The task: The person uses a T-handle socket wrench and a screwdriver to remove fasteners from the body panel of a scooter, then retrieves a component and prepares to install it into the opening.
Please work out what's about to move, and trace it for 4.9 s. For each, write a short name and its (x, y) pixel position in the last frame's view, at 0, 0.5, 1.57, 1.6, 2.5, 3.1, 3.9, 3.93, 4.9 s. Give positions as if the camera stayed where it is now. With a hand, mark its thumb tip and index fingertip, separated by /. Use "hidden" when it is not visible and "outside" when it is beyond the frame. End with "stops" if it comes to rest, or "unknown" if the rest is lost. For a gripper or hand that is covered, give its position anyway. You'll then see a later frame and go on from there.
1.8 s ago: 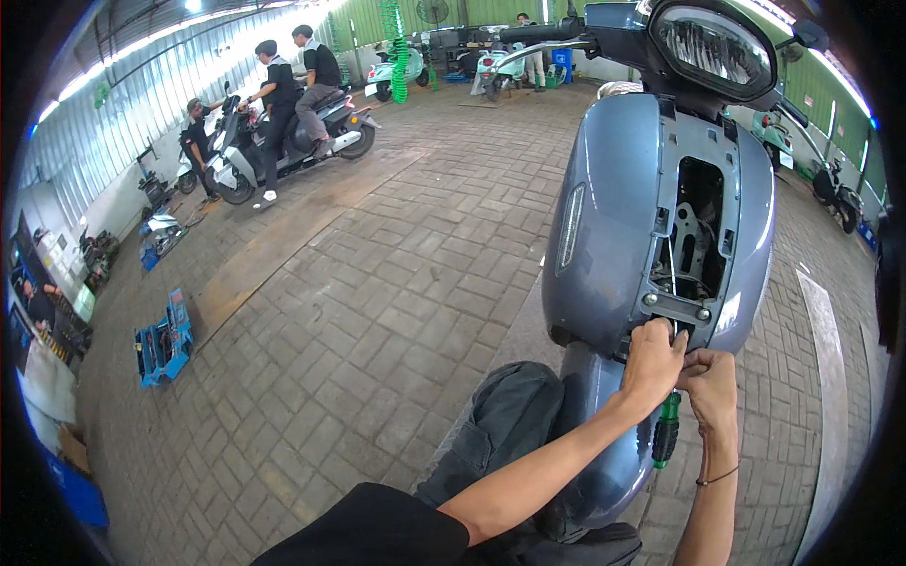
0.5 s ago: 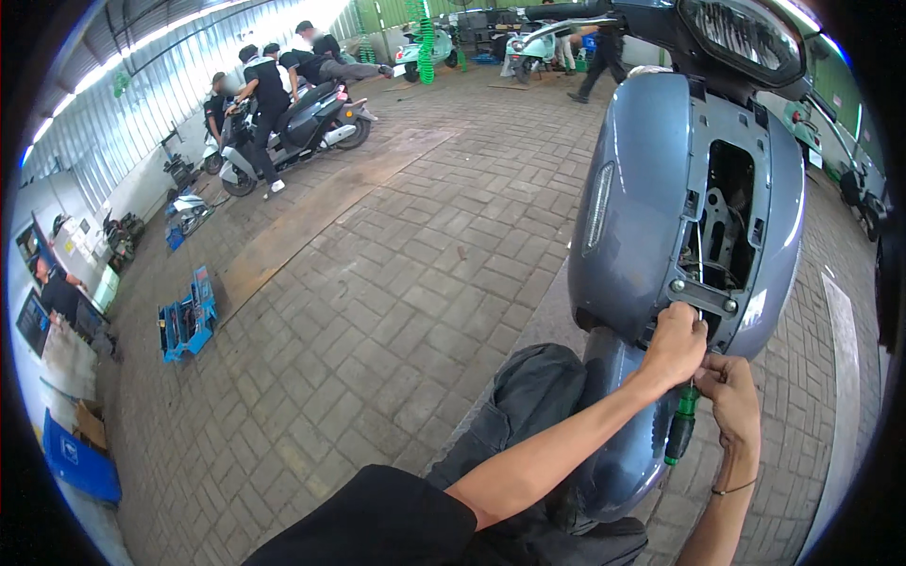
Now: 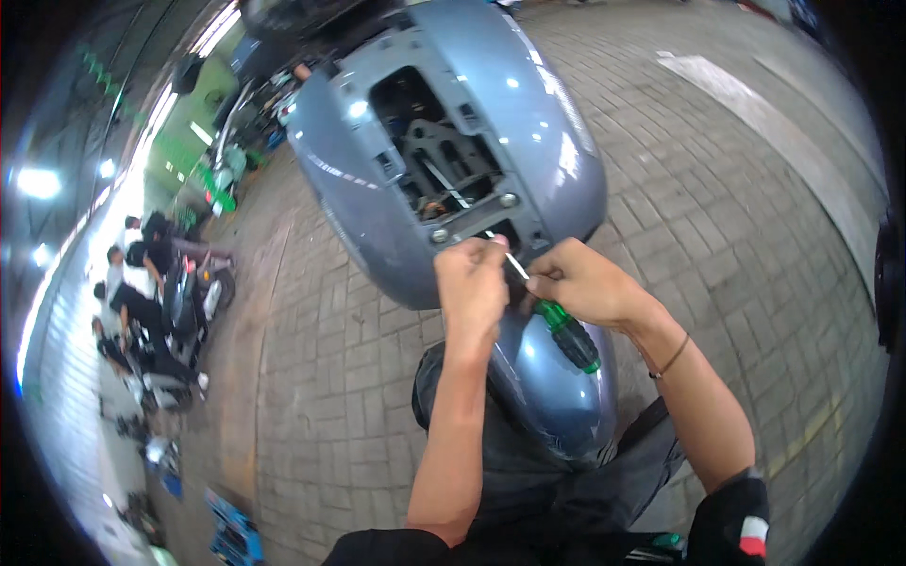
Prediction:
long screwdriver with green and black handle: (521, 275) (519, 273) (522, 285) (522, 287) (541, 315) (561, 324) (573, 400) (575, 401) (688, 439)
left hand: (503, 234)/(511, 252) (503, 236)/(511, 255) (506, 250)/(511, 268) (505, 250)/(509, 267) (476, 263)/(479, 276) (488, 262)/(491, 274) (457, 285)/(481, 299) (449, 285)/(473, 298) (380, 361)/(389, 330)
right hand: (535, 289)/(531, 295) (525, 294)/(523, 291) (529, 306)/(536, 300) (530, 308)/(538, 302) (560, 353)/(567, 346) (591, 375)/(599, 365) (634, 453)/(645, 441) (636, 456)/(647, 443) (670, 477)/(673, 473)

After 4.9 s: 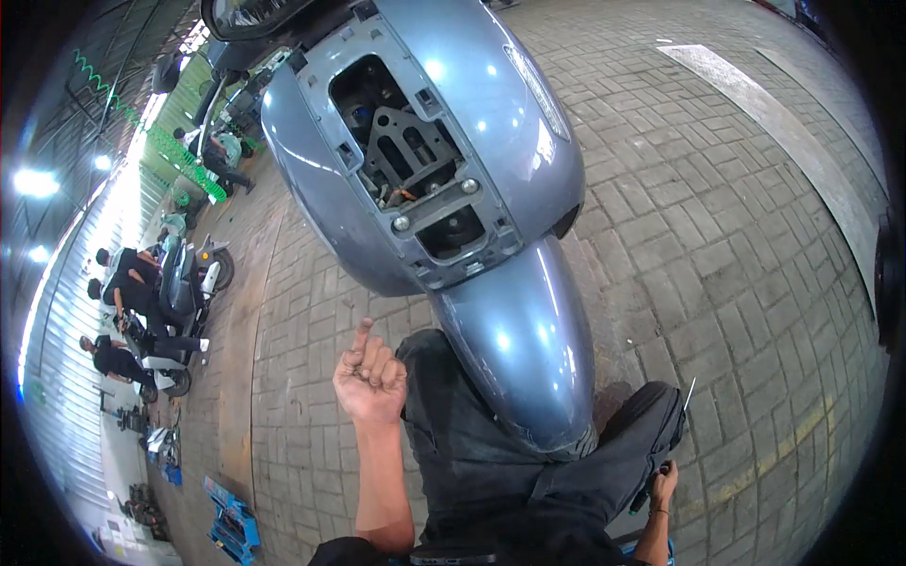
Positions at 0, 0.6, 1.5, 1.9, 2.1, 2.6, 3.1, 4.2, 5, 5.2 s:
left hand: (353, 349)/(362, 318) (351, 314)/(367, 323) (388, 324)/(402, 333) (395, 325)/(410, 335) (389, 326)/(404, 336) (404, 297)/(409, 307) (415, 287)/(414, 298) (403, 268)/(407, 258) (412, 179)/(389, 161) (424, 211)/(425, 199)
right hand: (656, 470)/(660, 466) (697, 423)/(702, 424) (380, 111)/(391, 100) (373, 116)/(390, 106) (382, 118)/(394, 100) (382, 117)/(365, 100) (386, 120)/(368, 99) (435, 178)/(415, 144) (537, 196)/(533, 184) (680, 360)/(686, 325)

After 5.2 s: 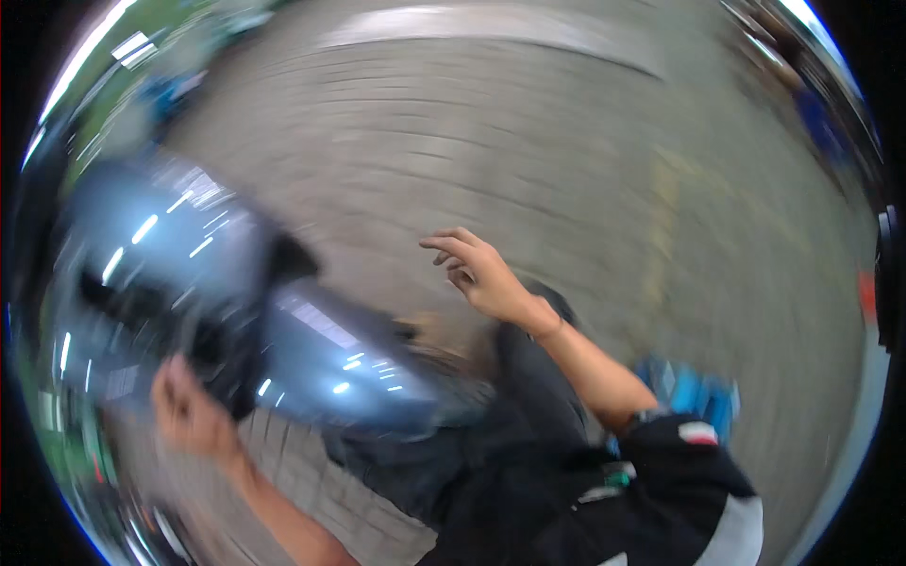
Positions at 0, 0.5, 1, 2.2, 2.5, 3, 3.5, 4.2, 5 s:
blue metal toolbox with hinged lids: (689, 396) (654, 472) (660, 469) (657, 452) stops
silver metal lock cylinder: hidden hidden (668, 404) (653, 412) (595, 437) (569, 429) (546, 382) (680, 400) hidden
keys on a metal hook ring: hidden hidden (662, 425) (647, 463) (593, 484) (584, 475) (647, 439) hidden hidden
left hand: (183, 362)/(180, 353) (273, 308)/(281, 317) (268, 317)/(276, 327) (617, 391)/(615, 379) (585, 408)/(613, 407) (581, 412)/(568, 417) (551, 364)/(545, 386) (535, 387)/(551, 394) (265, 314)/(276, 334)
right hand: (463, 276)/(435, 251) (648, 471)/(666, 471) (642, 438)/(645, 438) (655, 429)/(628, 435) (599, 446)/(571, 460) (571, 452)/(568, 455) (624, 425)/(631, 416) (656, 407)/(672, 414) (674, 410)/(680, 404)

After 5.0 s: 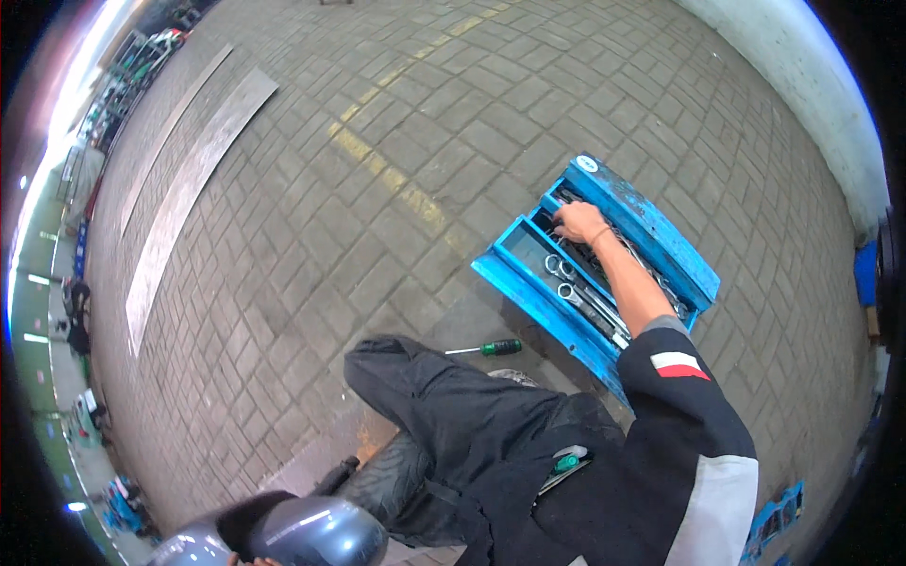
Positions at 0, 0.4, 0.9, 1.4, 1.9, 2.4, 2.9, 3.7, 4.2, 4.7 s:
keys on a metal hook ring: hidden hidden hidden hidden hidden hidden (542, 214) (449, 315) (374, 394) (323, 524)
left hand: (231, 565)/outside (209, 491)/(219, 491) (225, 493)/(233, 494) (232, 482)/(241, 482) (234, 469)/(249, 473) (239, 480)/(253, 483) (245, 483)/(256, 482) outside outside outside
right hand: (560, 232)/(559, 222) (530, 238)/(531, 238) (530, 246)/(534, 246) (526, 245)/(530, 245) (524, 248)/(529, 247) (541, 259)/(538, 255) (543, 221)/(548, 221) (577, 265)/(569, 232) (354, 369)/(349, 367) (300, 497)/(301, 499)

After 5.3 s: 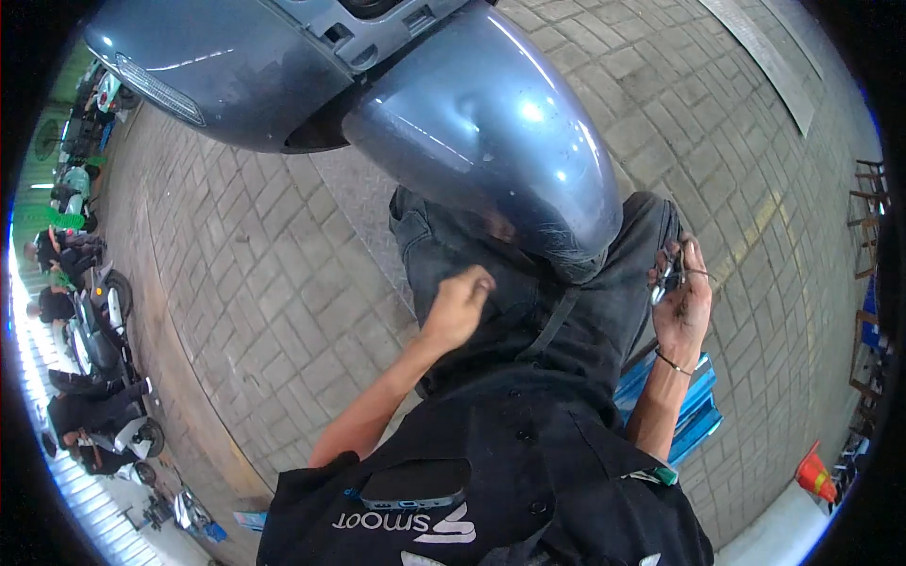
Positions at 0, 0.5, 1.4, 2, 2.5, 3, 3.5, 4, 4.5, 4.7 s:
keys on a metal hook ring: (665, 276) (648, 259) (557, 172) outside hidden hidden hidden hidden hidden hidden
left hand: (481, 284)/(490, 288) (477, 261)/(485, 240) (502, 130)/(470, 105) outside outside outside outside outside outside outside
right hand: (694, 244)/(683, 234) (665, 234)/(655, 208) (531, 178)/(538, 158) outside outside outside outside outside outside outside

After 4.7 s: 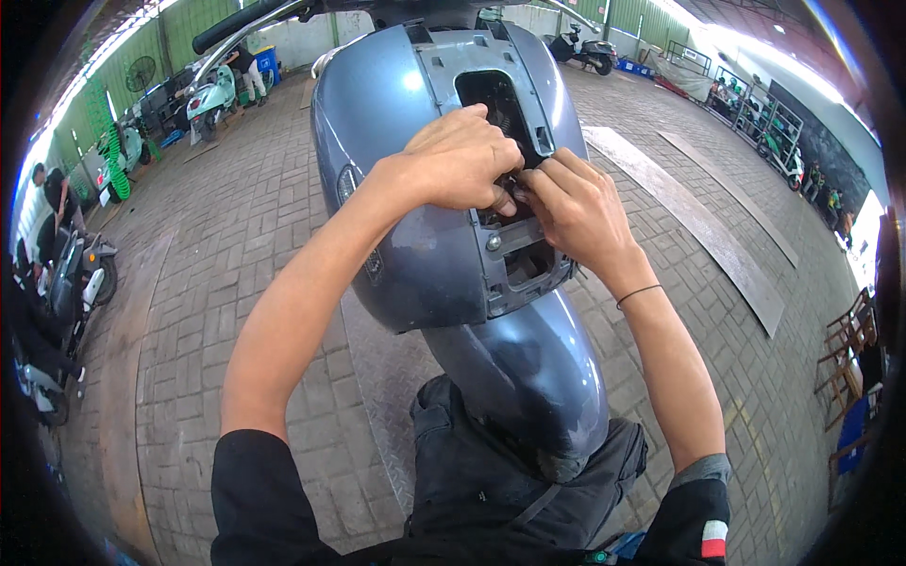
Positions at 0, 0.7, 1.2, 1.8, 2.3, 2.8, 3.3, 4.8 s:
left hand: (502, 215)/(499, 179) (500, 214)/(501, 175) (494, 211)/(497, 174) (492, 204)/(507, 168) (489, 205)/(502, 168) (488, 203)/(506, 169) stops
right hand: (537, 200)/(534, 185) (529, 196)/(538, 184) (524, 191)/(533, 183) (521, 184)/(531, 189) (522, 190)/(534, 189) (523, 186)/(534, 193) (519, 193)/(534, 188) (518, 196)/(531, 193)

